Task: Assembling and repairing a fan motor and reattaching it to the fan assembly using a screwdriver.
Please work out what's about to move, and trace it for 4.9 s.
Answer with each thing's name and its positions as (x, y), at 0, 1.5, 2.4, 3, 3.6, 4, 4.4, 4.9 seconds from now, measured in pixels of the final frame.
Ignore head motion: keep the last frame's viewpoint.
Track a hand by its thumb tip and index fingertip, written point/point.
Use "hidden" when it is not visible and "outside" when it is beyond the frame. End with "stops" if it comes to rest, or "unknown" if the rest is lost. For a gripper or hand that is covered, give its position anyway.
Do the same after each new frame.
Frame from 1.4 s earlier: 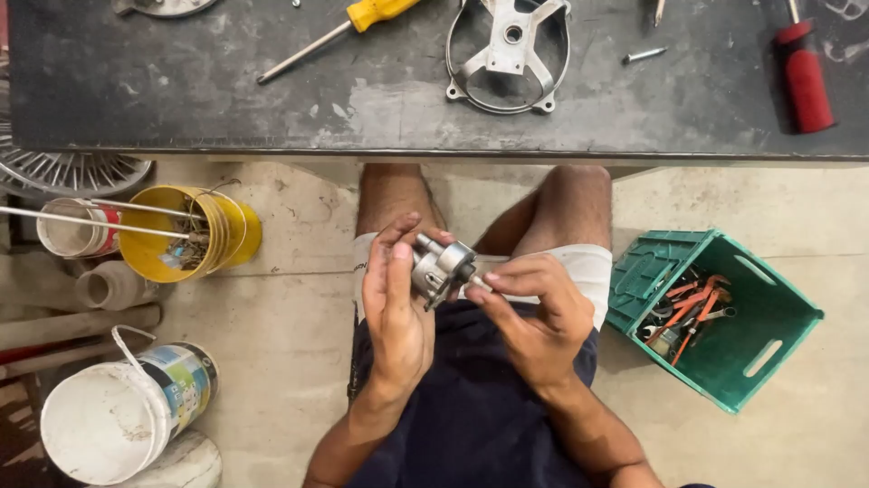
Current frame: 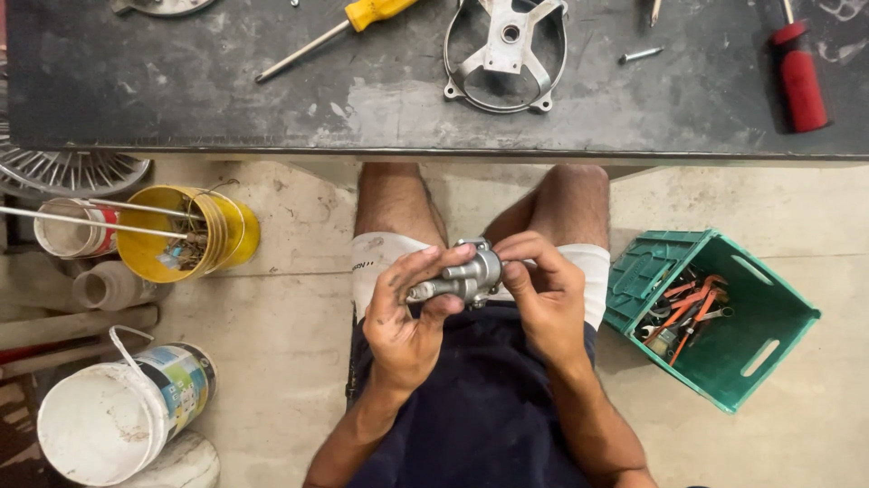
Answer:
small gray metal gearbox: (464, 275) (464, 264) outside outside stops
silver four-spoke motor bracket: (505, 47) (505, 47) (505, 47) (505, 47) outside outside outside (405, 71)
round vented motor housing: (166, 5) (166, 5) (166, 5) (166, 5) (166, 5) outside outside (175, 12)
left hand: (470, 301)/(436, 246) (435, 270)/(428, 219) (329, 283)/(336, 261) (220, 178)/(217, 154) outside outside outside (252, 34)/outside
right hand: (504, 258)/(497, 259) (494, 265)/(501, 256) outside outside (503, 50)/outside outside outside (380, 158)/(442, 15)

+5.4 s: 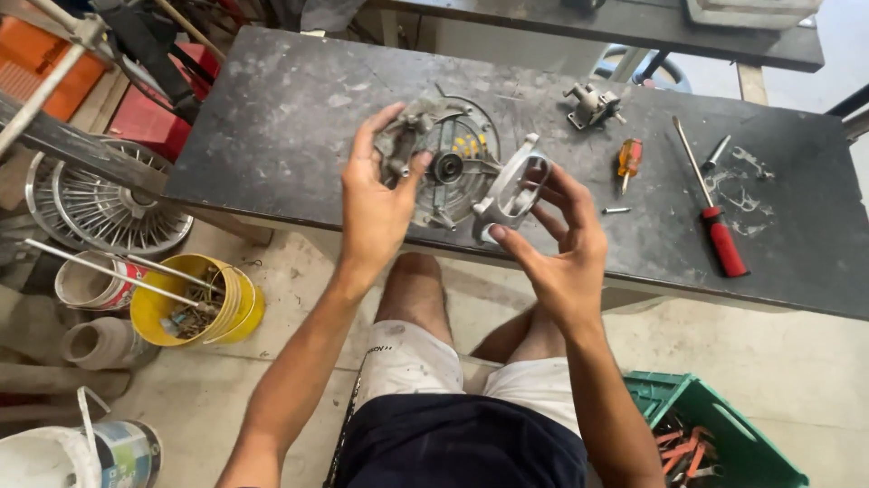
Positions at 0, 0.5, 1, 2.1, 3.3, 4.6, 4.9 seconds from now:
silver four-spoke motor bracket: (512, 190) (576, 209) (572, 195) (509, 296) (513, 333) (538, 333) (537, 333)
round vented motor housing: (440, 161) (507, 152) (567, 156) (481, 286) (478, 314) (494, 317) (495, 317)
left hand: (428, 153)/(401, 108) (481, 155)/(482, 99) (505, 170)/(567, 128) (470, 326)/(457, 258) (458, 351)/(439, 297) (466, 365)/(468, 329) (469, 364)/(472, 333)
right hand: (496, 229)/(546, 167) (560, 231)/(611, 194) (552, 222)/(608, 187) (500, 333)/(545, 270) (506, 366)/(531, 301) (524, 369)/(555, 297) (517, 366)/(549, 299)

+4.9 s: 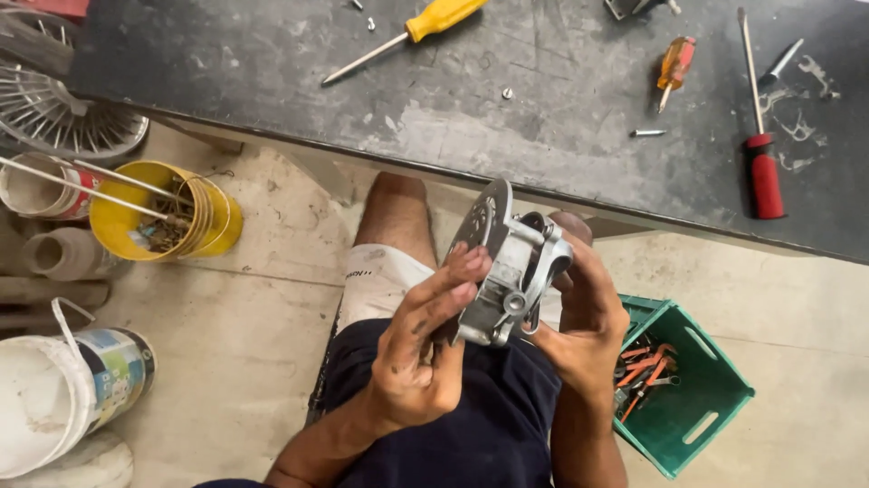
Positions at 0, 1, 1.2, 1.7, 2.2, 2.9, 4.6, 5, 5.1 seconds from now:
silver four-spoke motor bracket: (539, 278) (509, 278) hidden hidden hidden hidden (236, 322) stops
round vented motor housing: (494, 264) (467, 271) (489, 306) (512, 315) (415, 317) (438, 221) (236, 325) stops
left hand: (460, 317)/(466, 289) (445, 326)/(417, 251) (457, 395)/(474, 298) (534, 340)/(490, 229) (378, 296)/(402, 258) (404, 214)/(389, 198) (379, 215)/(376, 214) (340, 289)/(341, 287) (301, 303)/(314, 295)
right hand: (514, 317)/(558, 241) (445, 347)/(523, 207) (452, 349)/(513, 221) (442, 333)/(464, 229) (425, 329)/(427, 234) (528, 144)/(568, 62) (471, 169)/(541, 43) (224, 129)/(145, 42) (145, 232)/(103, 185)

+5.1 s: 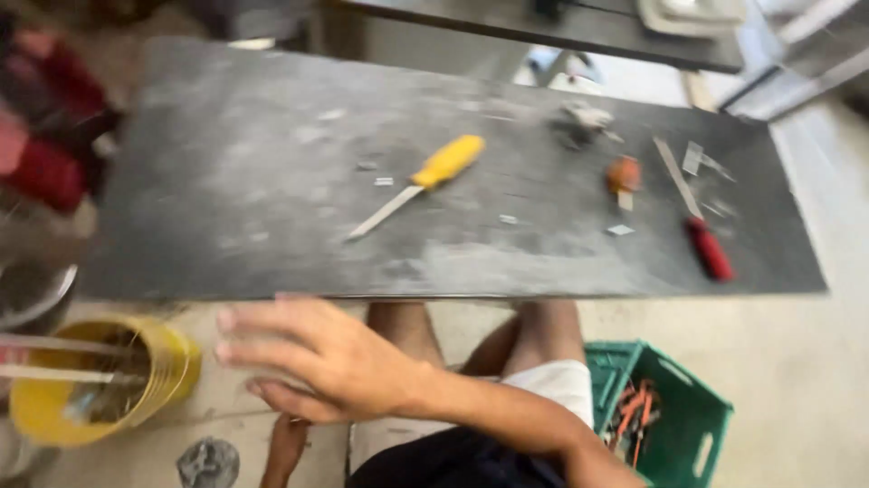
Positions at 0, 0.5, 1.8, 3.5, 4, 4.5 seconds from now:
pair of small silver screws: (376, 174) (376, 174) (387, 164) outside hidden hidden
tiny round silver fastener: (508, 218) (508, 218) (508, 218) (508, 218) (517, 213) outside
left hand: (304, 418)/(314, 405) (310, 338)/(304, 330) (411, 171)/(405, 169) outside (539, 219)/(541, 207) outside
right hand: (258, 387)/(229, 352) (590, 398)/(585, 382) (710, 274)/(721, 269) (580, 281)/(562, 290) (676, 226)/(676, 217) (670, 226)/(669, 219)

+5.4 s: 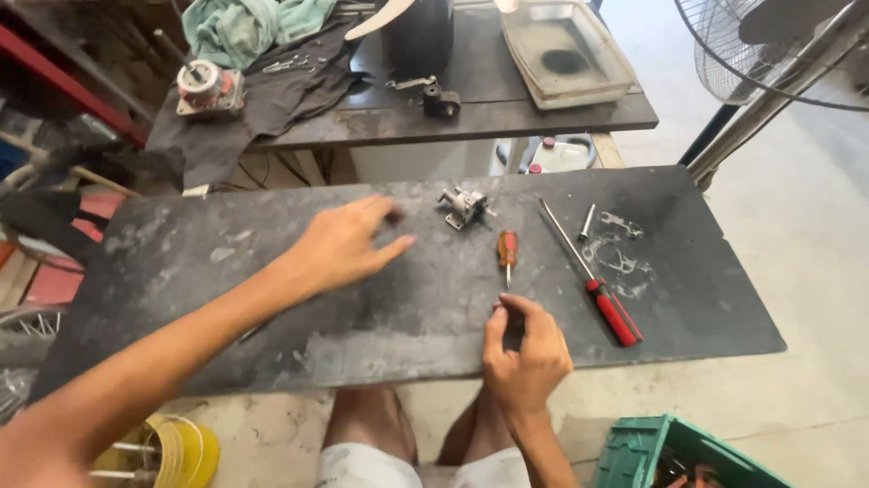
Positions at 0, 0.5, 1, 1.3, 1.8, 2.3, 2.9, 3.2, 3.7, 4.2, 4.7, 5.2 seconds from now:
small gray metal gearbox: (464, 207) (423, 148) (324, 29) hidden hidden hidden hidden hidden hidden hidden hidden hidden
black pivot joint with metal link: (439, 102) (439, 102) (439, 102) (439, 102) (446, 96) (444, 212) (399, 325) (397, 330) (392, 317) (399, 411) (407, 460) (445, 485)
long silver pivot bolt: (587, 222) (587, 222) (587, 222) (587, 222) (587, 222) (587, 222) (587, 222) (588, 211) (597, 278) (445, 428) (438, 435) (432, 441)
left hand: (411, 240)/(398, 221) (430, 160)/(410, 144) (338, 33)/(307, 9) (345, 61)/(333, 38) (445, 107)/(437, 66) (437, 235)/(441, 182) (385, 351)/(385, 289) (393, 373)/(374, 362) (418, 323)/(397, 318) (429, 415)/(386, 374) (421, 470)/(340, 443) (425, 478)/(401, 464)
right hand: (507, 309)/(506, 298) (513, 312)/(509, 303) (501, 323)/(496, 316) (501, 337)/(494, 328) (519, 308)/(515, 300) (516, 317)/(511, 310) (620, 231)/(625, 219) (593, 226)/(606, 215) (622, 295)/(627, 281) (470, 450)/(481, 455) outside (442, 472)/(463, 463)

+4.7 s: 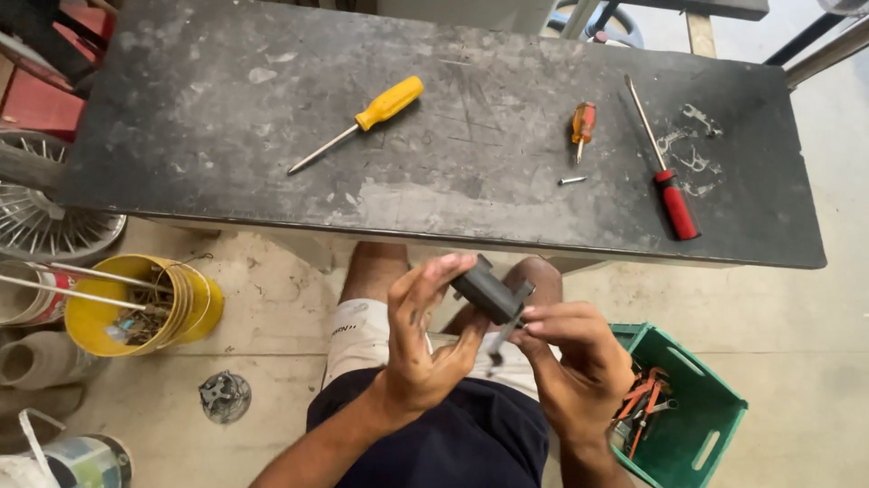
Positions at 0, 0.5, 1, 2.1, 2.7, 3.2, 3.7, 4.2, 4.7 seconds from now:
black pivot joint with metal link: (489, 293) (513, 323) (490, 298) (478, 281) (466, 274) (466, 273) (473, 288) (410, 249) (421, 256)
long silver pivot bolt: (503, 283) (490, 290) (479, 296) (476, 283) (472, 284) (480, 291) (501, 307) (526, 313) (469, 338)
left hand: (488, 309)/(431, 265) (497, 314)/(488, 294) (483, 304)/(469, 272) (485, 312)/(455, 274) (479, 300)/(449, 245) (477, 300)/(449, 242) (473, 306)/(454, 263) (420, 268)/(421, 242) (436, 273)/(408, 246)
right hand: (514, 333)/(536, 328) (500, 316)/(516, 313) (509, 323)/(511, 314) (499, 308)/(538, 293) (527, 307)/(544, 294) (479, 330)/(483, 325) (495, 312)/(507, 291) (541, 329)/(548, 323) (484, 352)/(495, 353)

